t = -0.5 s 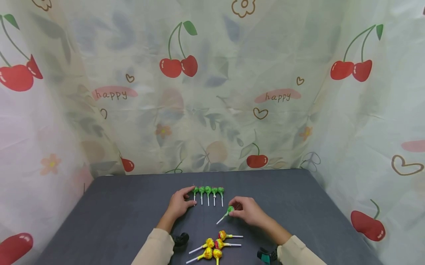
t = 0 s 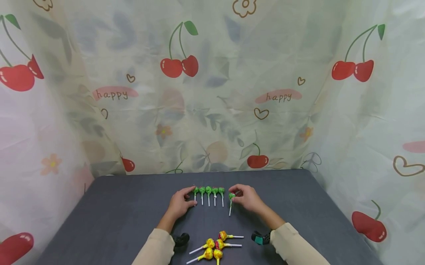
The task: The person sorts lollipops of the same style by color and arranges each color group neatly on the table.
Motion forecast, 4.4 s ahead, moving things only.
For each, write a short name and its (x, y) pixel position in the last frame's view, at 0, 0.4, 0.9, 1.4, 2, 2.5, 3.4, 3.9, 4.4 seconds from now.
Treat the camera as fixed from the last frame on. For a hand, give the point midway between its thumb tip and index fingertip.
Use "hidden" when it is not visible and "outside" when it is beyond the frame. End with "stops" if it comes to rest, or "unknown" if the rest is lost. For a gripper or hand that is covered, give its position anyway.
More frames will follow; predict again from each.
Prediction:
left hand: (197, 192) (197, 192) (197, 192) (197, 192) (197, 192) (197, 192) (193, 191) (203, 205) (211, 230)
right hand: (230, 193) (229, 188) (229, 187) (227, 187) (228, 186) (230, 185) (230, 189) (224, 206) (219, 226)

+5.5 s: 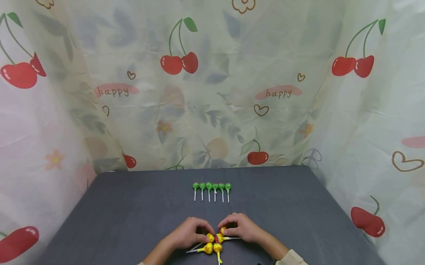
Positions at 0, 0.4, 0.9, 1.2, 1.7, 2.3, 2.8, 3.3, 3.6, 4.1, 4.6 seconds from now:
yellow lollipop: (209, 239) (203, 225) (196, 209) stops
yellow lollipop: (224, 230) (224, 230) (224, 230) (224, 230) (224, 230) (225, 231) (225, 228) (218, 209) (210, 207) (203, 207) (201, 208)
left hand: (213, 233) (208, 219) (198, 202) stops
right hand: (221, 226) (221, 225) (221, 226) (221, 226) (220, 226) (222, 226) (221, 224) (214, 203) (209, 200) (203, 201) (202, 201)

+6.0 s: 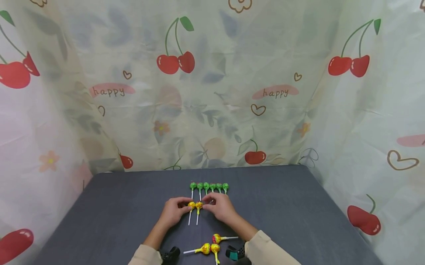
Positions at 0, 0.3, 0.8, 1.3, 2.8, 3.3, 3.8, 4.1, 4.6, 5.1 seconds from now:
yellow lollipop with red label: (218, 239) (218, 239) (218, 239) (219, 240) (211, 207) (207, 208) stops
right hand: (203, 201) (206, 208) (214, 229) (217, 237) (211, 201) (206, 201) (205, 202) (205, 201) (206, 203) (205, 221)

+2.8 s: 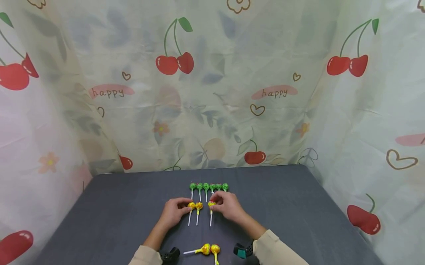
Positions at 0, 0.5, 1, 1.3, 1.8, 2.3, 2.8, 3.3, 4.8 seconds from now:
yellow lollipop: (203, 250) (203, 250) (203, 250) (203, 250) (203, 250) (203, 250) (204, 249) (205, 245) (220, 207)
right hand: (210, 201) (206, 202) (205, 202) (205, 202) (205, 204) (204, 221) (203, 241) (206, 243) (217, 200)

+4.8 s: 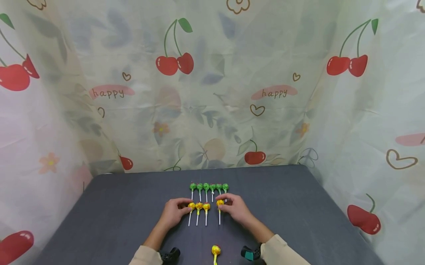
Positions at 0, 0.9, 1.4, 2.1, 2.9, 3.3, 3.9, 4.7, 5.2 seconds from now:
yellow lollipop: (216, 253) (216, 253) (216, 253) (216, 253) (216, 253) (216, 253) (216, 253) (221, 220) (222, 210)
right hand: (217, 200) (212, 202) (212, 202) (213, 203) (214, 207) (212, 229) (214, 246) (220, 213) (220, 203)

